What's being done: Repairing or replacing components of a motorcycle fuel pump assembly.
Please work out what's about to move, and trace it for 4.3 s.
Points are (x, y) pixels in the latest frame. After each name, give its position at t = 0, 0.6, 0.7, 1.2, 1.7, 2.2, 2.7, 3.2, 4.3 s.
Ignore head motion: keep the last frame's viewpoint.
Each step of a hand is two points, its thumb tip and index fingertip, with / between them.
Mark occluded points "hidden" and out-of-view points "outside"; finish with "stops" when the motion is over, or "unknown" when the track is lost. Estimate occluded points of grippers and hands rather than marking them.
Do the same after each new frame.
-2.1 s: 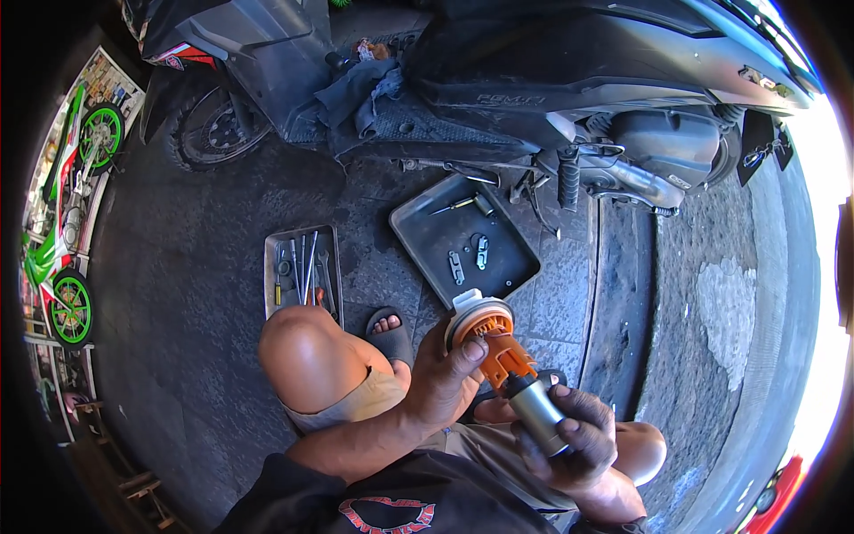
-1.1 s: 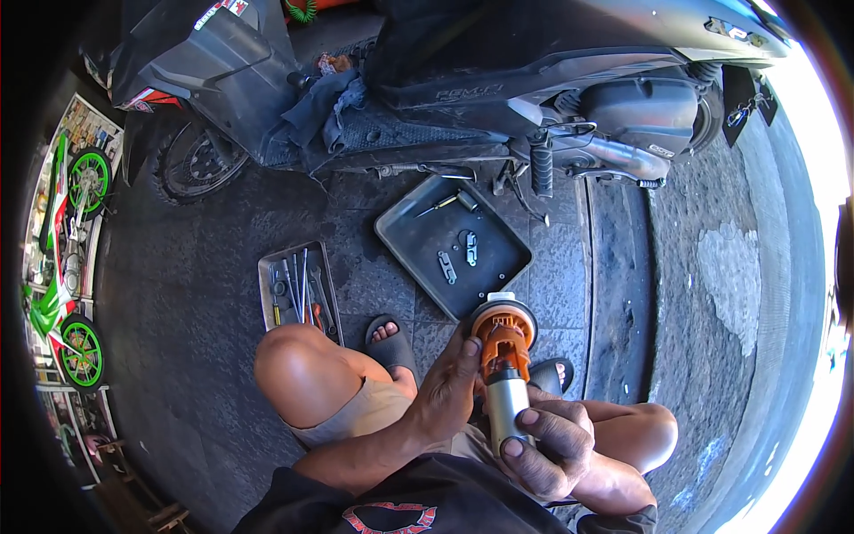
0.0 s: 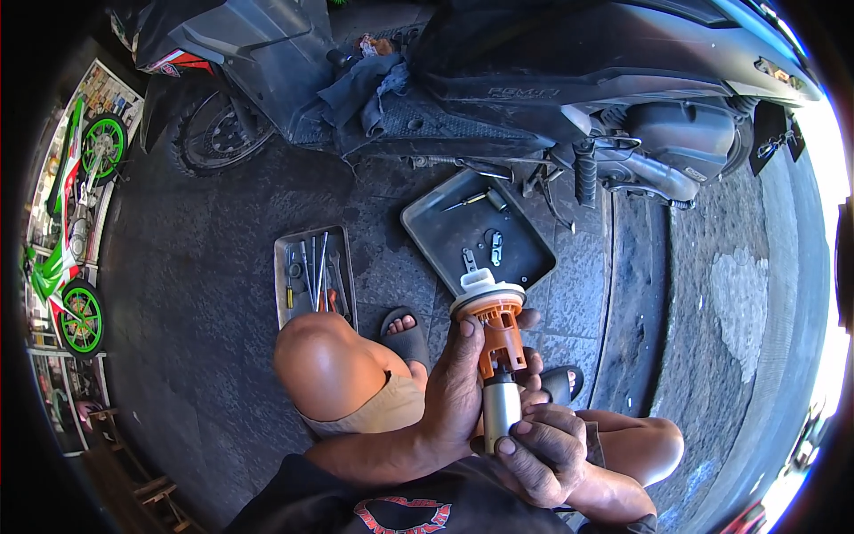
orange fuel pump assembly with silver motor: (496, 350) (500, 347) (501, 346) (494, 348) (508, 353) (513, 354) (519, 359) (520, 358) (531, 361)
left hand: (458, 316)/(514, 312) (458, 314)/(512, 308) (455, 311)/(517, 311) (461, 307)/(534, 323) (479, 316)/(521, 313) (483, 317)/(517, 310) (494, 322)/(522, 309) (493, 325)/(523, 311) (512, 328)/(533, 319)
right hand: (492, 450)/(495, 442) (493, 450)/(491, 449) (488, 450)/(486, 454) (499, 452)/(509, 422) (533, 397)/(527, 351) (546, 397)/(547, 369) (550, 392)/(538, 372) (546, 383)/(565, 372) (558, 406)/(560, 378)

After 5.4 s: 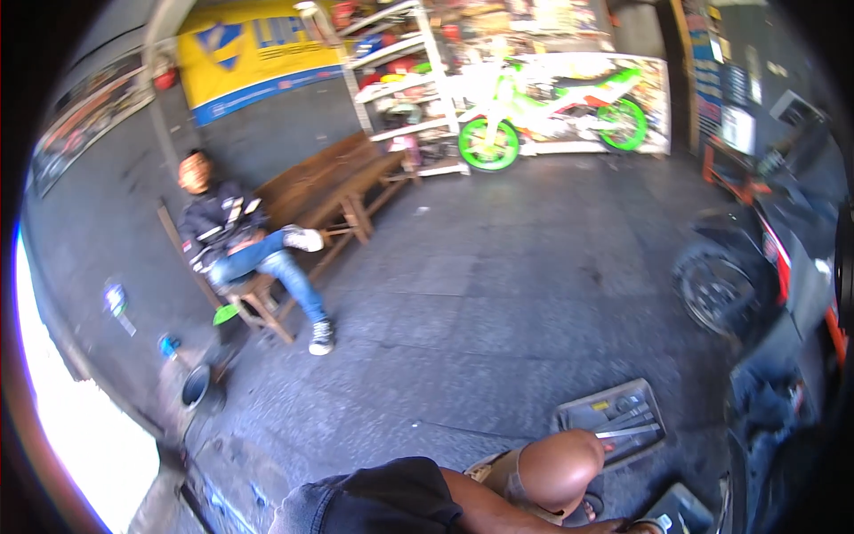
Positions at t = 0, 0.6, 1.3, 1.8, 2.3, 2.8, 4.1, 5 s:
orange fuel pump assembly with silver motor: (643, 527) (618, 468) (660, 494) outside outside hidden outside hidden
left hand: (650, 532)/outside (619, 479)/(617, 474) (654, 473)/(655, 488) outside outside unknown
right hand: outside (617, 531)/(611, 510) outside/(663, 516) outside unknown

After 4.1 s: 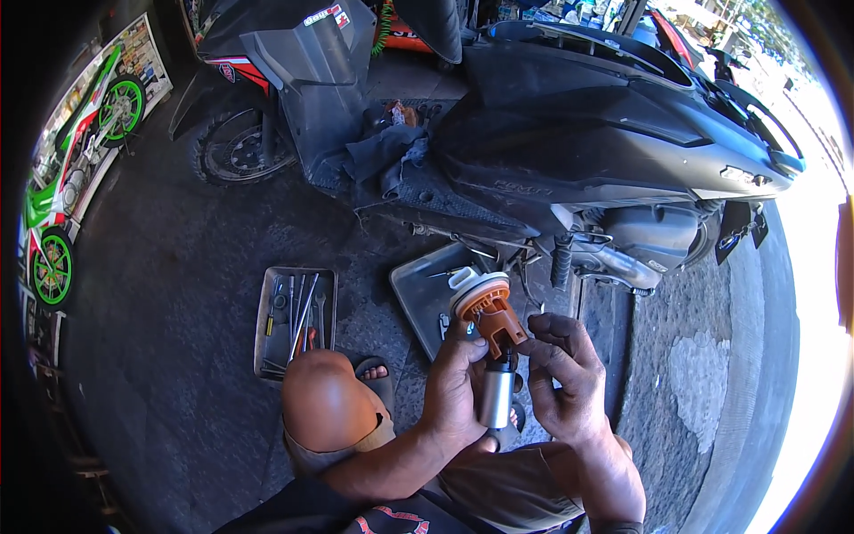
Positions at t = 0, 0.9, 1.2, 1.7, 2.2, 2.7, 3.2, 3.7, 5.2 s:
orange fuel pump assembly with silver motor: (495, 336) (523, 359) (480, 378) (351, 329) (342, 351) (295, 326) (396, 204) hidden hidden
left hand: (472, 339)/(489, 310) (504, 377)/(509, 334) (456, 400)/(461, 344) (324, 358)/(347, 326) (318, 367)/(352, 339) (279, 347)/(323, 329) (363, 209)/(412, 222) unknown
right hand: (540, 368)/(519, 344) (544, 344)/(539, 337) (478, 351)/(473, 356) (379, 361)/(384, 360) (397, 347)/(396, 345) (405, 317)/(410, 309) (469, 367)/(468, 356) (558, 380)/(546, 365) (224, 82)/(235, 88)

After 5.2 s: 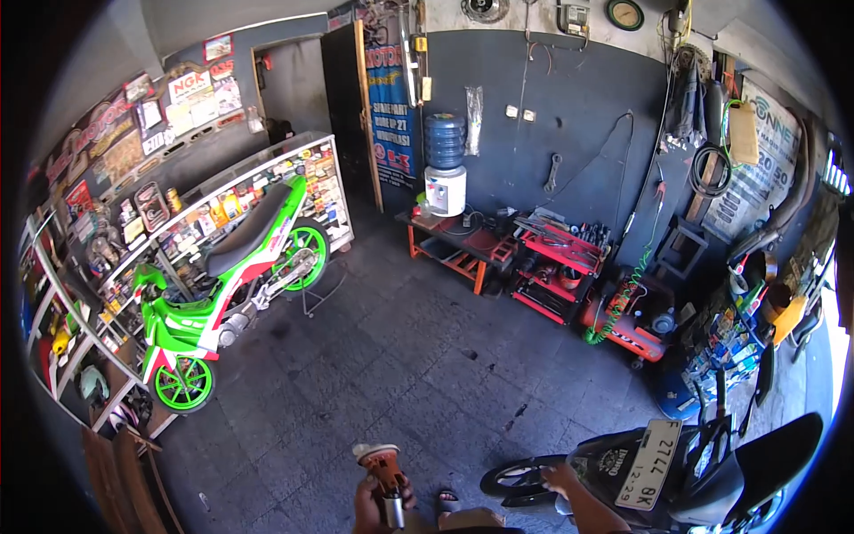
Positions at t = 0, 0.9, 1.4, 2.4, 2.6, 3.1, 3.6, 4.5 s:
orange fuel pump assembly with silver motor: (386, 479) (467, 235) (504, 213) (507, 212) (506, 212) (508, 215) (506, 219) (481, 254)
left hand: (367, 478)/(395, 475) (459, 229)/(471, 236) (496, 205)/(506, 215) (498, 207)/(510, 213) (498, 206)/(509, 214) (499, 209)/(509, 217) (500, 213)/(507, 225) (474, 251)/(482, 260)
right hand: (544, 473)/(546, 472) (531, 427)/(531, 434) (573, 259)/(573, 263) (527, 257)/(530, 263) (526, 260)/(530, 265) (538, 262)/(542, 264) (530, 261)/(536, 264) (561, 243)/(562, 244)

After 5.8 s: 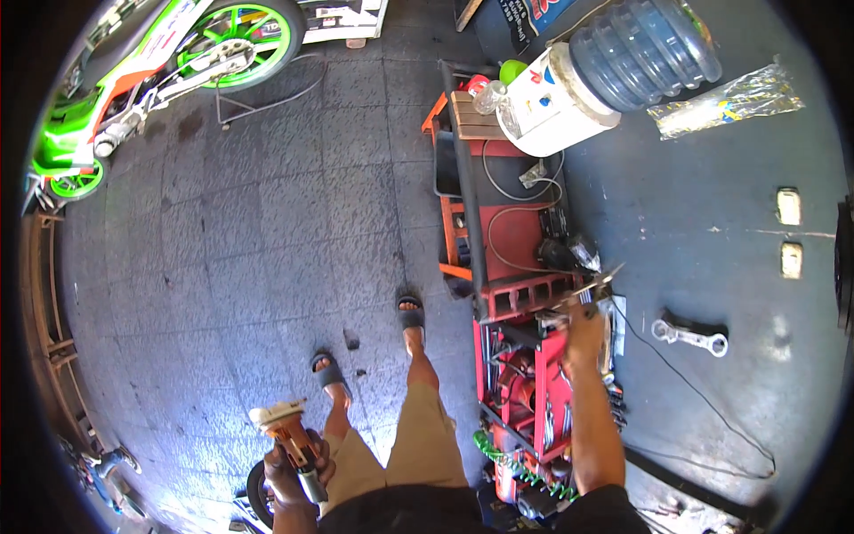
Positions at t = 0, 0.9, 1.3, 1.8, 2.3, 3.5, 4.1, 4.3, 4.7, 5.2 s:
orange fuel pump assembly with silver motor: (292, 443) (411, 354) (420, 351) (422, 358) (422, 369) (296, 464) outside outside outside outside
long-nose pliers: (587, 291) (569, 283) (545, 297) (557, 290) (553, 276) (349, 417) (141, 514) (124, 515) hidden outside
black cordless impact wrench: (567, 254) (564, 255) (552, 258) (552, 252) (542, 238) (542, 238) hidden hidden hidden hidden
left hand: (271, 445)/(302, 436) (389, 349)/(413, 342) (398, 344)/(421, 341) (401, 352)/(420, 347) (401, 369)/(422, 359) (275, 468)/(302, 449) outside/(161, 533) outside outside outside
right hand: (578, 295)/(571, 305) (567, 289)/(575, 286) (554, 301)/(560, 300) (567, 292)/(571, 288) (571, 278)/(571, 267) (369, 441)/(368, 441) (151, 525)/(153, 514) unknown

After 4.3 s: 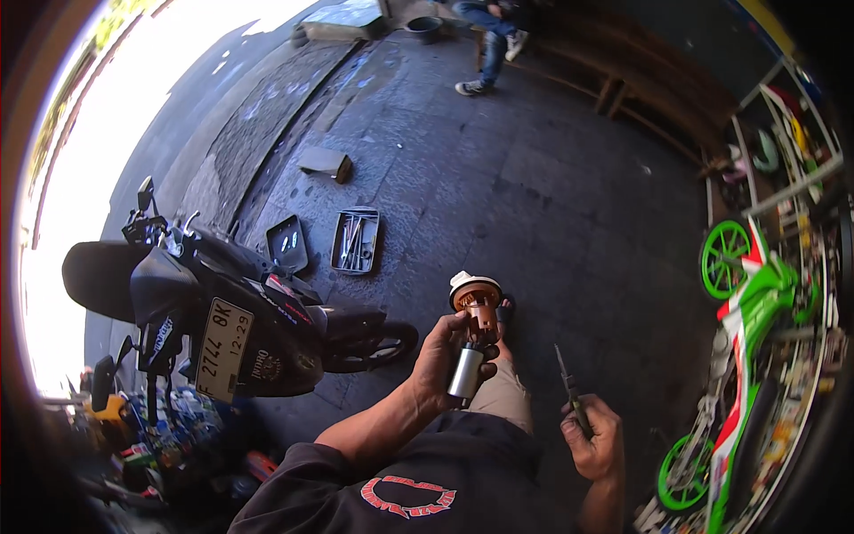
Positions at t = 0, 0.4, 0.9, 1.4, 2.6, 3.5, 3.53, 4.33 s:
orange fuel pump assembly with silver motor: (475, 327) (381, 205) (284, 133) (243, 136) (263, 215) (261, 208) (262, 207) (278, 201)
long-nose pliers: (572, 392) (480, 150) (392, 96) (272, 70) (246, 202) (251, 195) (251, 193) (268, 190)
left hand: (461, 313)/(488, 321) (368, 200)/(391, 193) (275, 136)/(288, 128) (236, 142)/(244, 132) (271, 210)/(266, 199) (261, 209)/(262, 210) (261, 207)/(262, 210) (278, 201)/(278, 211)
right hand: (565, 419)/(570, 419) (485, 164)/(494, 168) (396, 100)/(410, 102) (279, 68)/(287, 63) (250, 191)/(255, 197) (251, 183)/(253, 188) (249, 180)/(250, 186) (268, 180)/(265, 185)

